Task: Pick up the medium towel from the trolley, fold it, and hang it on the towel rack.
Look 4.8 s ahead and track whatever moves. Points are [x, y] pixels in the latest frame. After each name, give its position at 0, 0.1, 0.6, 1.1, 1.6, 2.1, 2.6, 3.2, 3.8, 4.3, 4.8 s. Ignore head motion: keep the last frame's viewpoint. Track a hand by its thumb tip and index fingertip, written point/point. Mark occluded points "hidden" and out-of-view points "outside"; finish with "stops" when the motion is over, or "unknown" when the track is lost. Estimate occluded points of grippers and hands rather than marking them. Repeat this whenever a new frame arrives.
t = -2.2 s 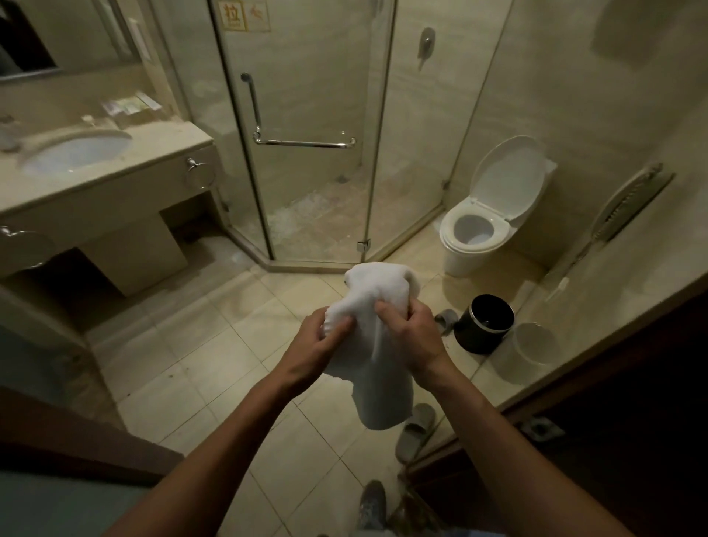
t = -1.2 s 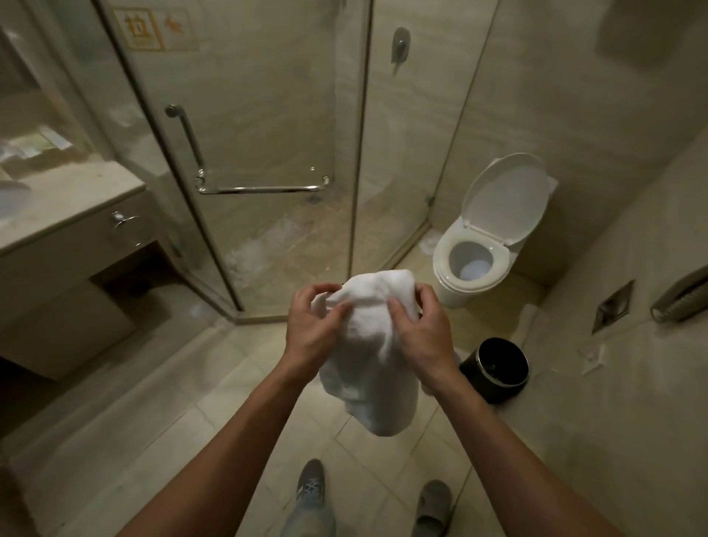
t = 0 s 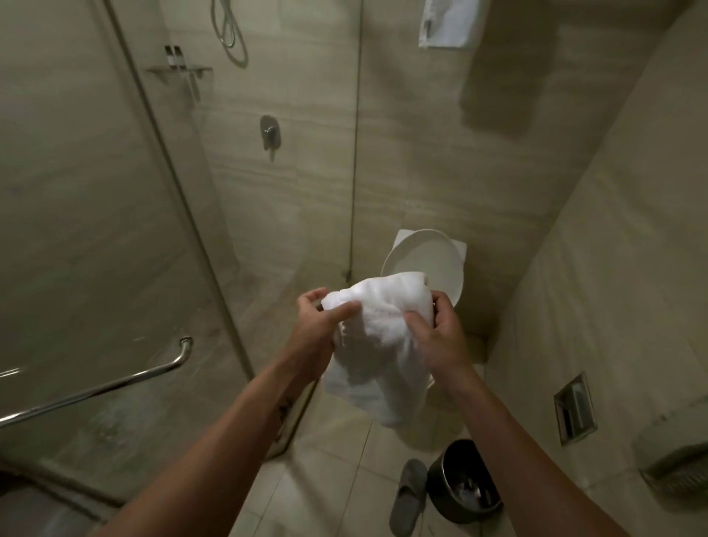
white medium towel: [377, 343] [391, 314] [409, 235] [428, 159] [460, 120] [503, 71] [502, 59] [497, 63] [514, 47] [532, 15] [538, 2]
left hand: [367, 305]/[333, 290] [378, 284]/[348, 271] [405, 198]/[393, 180] [425, 131]/[423, 116] [467, 86]/[465, 72] [511, 30]/[510, 16] [509, 7]/outside [496, 18]/[486, 21] outside/[523, 8] outside outside
right hand: [409, 310]/[413, 295] [418, 289]/[422, 276] [429, 196]/[436, 190] [449, 129]/[456, 118] [488, 85]/[499, 74] [533, 32]/[545, 16] [529, 13]/[535, 4] [513, 1]/outside outside outside outside

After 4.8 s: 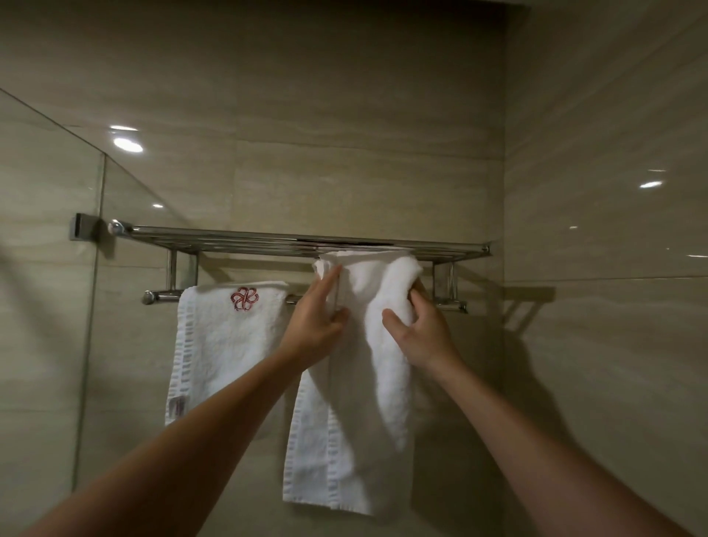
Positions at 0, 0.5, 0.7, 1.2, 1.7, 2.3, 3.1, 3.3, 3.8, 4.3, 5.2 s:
white medium towel: [356, 382] [358, 366] [355, 365] [352, 358] [352, 360] [352, 361] [354, 364] [355, 364] [360, 366] stops
left hand: [344, 312]/[338, 266] [345, 299]/[344, 273] [351, 289]/[346, 271] [353, 283]/[342, 275] [345, 282]/[329, 276] [352, 283]/[356, 281] [359, 286]/[353, 294] [360, 286]/[354, 291] [352, 281]/[349, 289] stops
right hand: [382, 312]/[389, 289] [379, 300]/[388, 283] [381, 294]/[386, 290] [383, 280]/[388, 288] [381, 284]/[393, 275] [376, 288]/[368, 291] [358, 287]/[358, 298] [362, 286]/[363, 298] [356, 290]/[365, 306] [371, 282]/[375, 297] [352, 289]/[349, 300]

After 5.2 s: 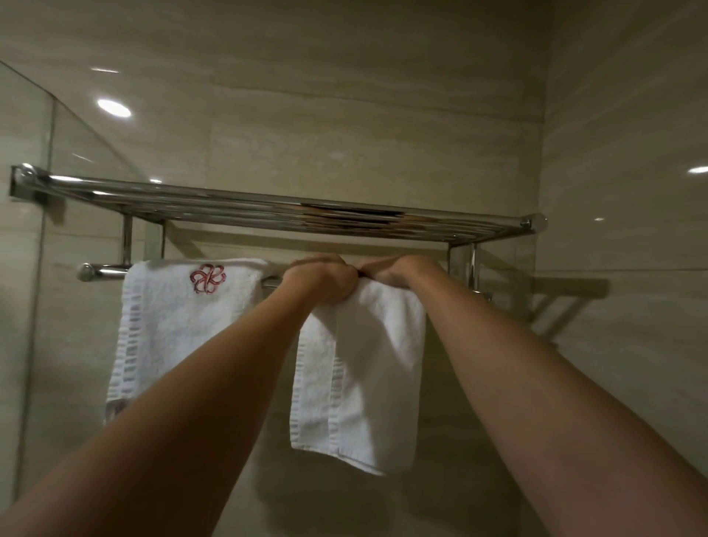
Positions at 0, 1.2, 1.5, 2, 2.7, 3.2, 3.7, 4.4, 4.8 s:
left hand: [349, 268]/[338, 274] [330, 288]/[325, 272] [281, 304]/[290, 266] [250, 382]/[266, 320] outside unknown
right hand: [346, 273]/[344, 287] [370, 309]/[378, 269] [360, 318]/[366, 267] [306, 389]/[323, 319] outside unknown

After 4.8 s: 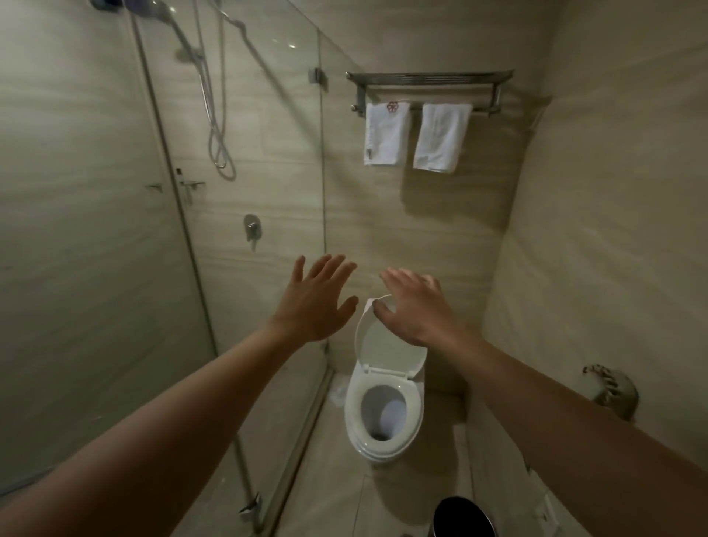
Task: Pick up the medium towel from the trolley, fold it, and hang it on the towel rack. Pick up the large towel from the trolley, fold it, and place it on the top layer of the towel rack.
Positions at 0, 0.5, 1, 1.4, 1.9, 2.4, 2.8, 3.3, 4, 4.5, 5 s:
left hand: [357, 296]/[352, 259] [321, 448]/[314, 383] outside/[276, 499] outside unknown
right hand: [372, 299]/[380, 269] [339, 432]/[348, 381] outside/[319, 484] outside unknown

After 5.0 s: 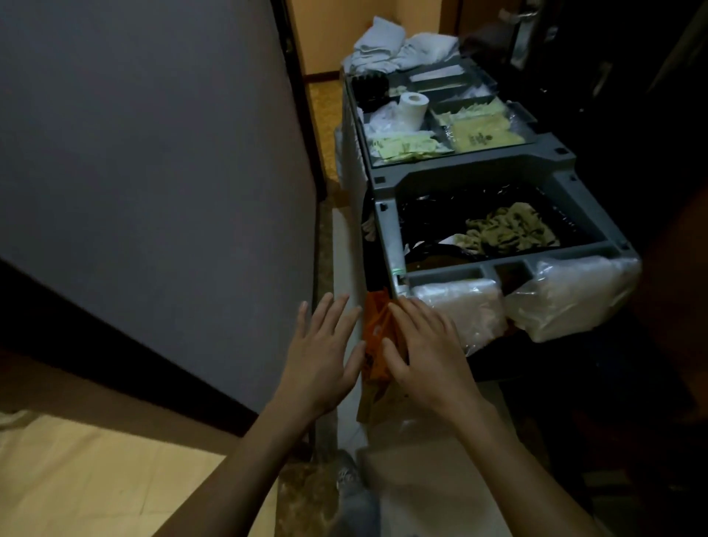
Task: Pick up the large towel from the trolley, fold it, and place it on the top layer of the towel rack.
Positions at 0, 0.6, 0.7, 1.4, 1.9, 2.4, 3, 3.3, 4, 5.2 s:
left hand: [364, 335]/[357, 298] [370, 210]/[371, 189] [372, 202]/[373, 181] [385, 153]/[386, 138] [378, 113]/[382, 104] [383, 107]/[388, 94] [378, 88]/[384, 78] [378, 75]/[384, 68] [367, 63]/[373, 54] [366, 38]/[370, 31]
right hand: [384, 331]/[392, 294] [386, 215]/[397, 190] [389, 208]/[399, 183] [401, 149]/[409, 137] [387, 111]/[398, 97] [391, 107]/[402, 93] [389, 91]/[400, 77] [384, 77]/[394, 63] [378, 61]/[387, 46] [371, 36]/[379, 27]

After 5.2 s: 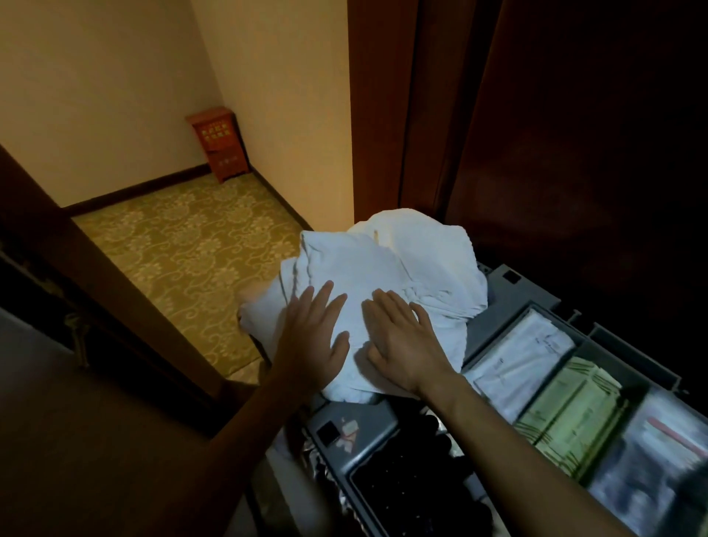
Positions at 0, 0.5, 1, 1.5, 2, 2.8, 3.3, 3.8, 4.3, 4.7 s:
large white textured towel: [352, 290] [352, 290] [346, 279] [356, 282] [482, 332] outside outside outside hidden hidden
left hand: [342, 332]/[336, 299] [328, 290]/[309, 270] [344, 278]/[324, 282] [361, 268]/[351, 270] [489, 277]/[490, 284] unknown
right hand: [368, 342]/[368, 298] [328, 346]/[341, 281] [345, 358]/[345, 287] [384, 334]/[397, 272] [513, 326]/[542, 240] outside outside outside unknown

